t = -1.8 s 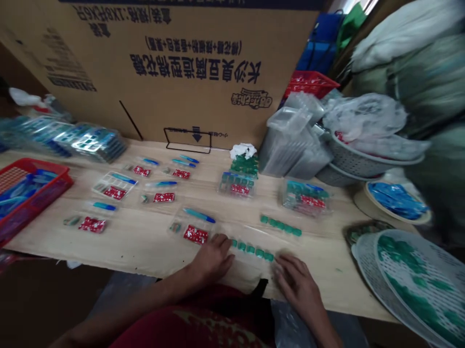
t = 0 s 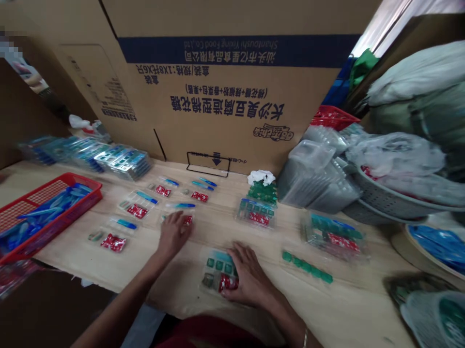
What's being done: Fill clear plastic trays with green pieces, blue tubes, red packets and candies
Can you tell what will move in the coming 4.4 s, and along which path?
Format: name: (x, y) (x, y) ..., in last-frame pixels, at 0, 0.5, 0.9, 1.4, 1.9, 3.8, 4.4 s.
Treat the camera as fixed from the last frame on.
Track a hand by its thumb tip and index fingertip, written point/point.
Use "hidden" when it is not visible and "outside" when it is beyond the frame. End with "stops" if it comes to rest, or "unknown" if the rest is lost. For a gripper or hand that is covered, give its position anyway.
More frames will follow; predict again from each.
clear tray with green pieces: (221, 266) (238, 264) (254, 205) (264, 209) (264, 209) hidden hidden
clear tray with green pieces: (307, 268) (307, 268) (307, 268) (309, 277) (306, 315) hidden hidden
clear tray with blue tube and red packet: (222, 278) (241, 279) (256, 214) (262, 216) (262, 216) hidden hidden
clear tray with blue tube and red packet: (179, 215) (196, 235) (227, 261) (242, 268) (241, 271) hidden hidden
stack of filled clear trays: (256, 214) (256, 214) (256, 214) (256, 214) (256, 214) (269, 214) (269, 232)
stack of filled clear trays: (336, 238) (336, 238) (336, 238) (336, 238) (336, 238) (329, 236) (320, 254)
left hand: (191, 226)/(191, 221) (207, 249)/(204, 239) (228, 275)/(226, 261) (240, 274)/(239, 260) (291, 315)/(302, 304) (260, 211)/(254, 200) (252, 226)/(247, 215)
right hand: (226, 301)/(226, 254) (251, 290)/(233, 248) (256, 223)/(254, 197) (316, 297)/(316, 306) outside/(330, 331) (337, 227)/(335, 225) (314, 242)/(318, 229)

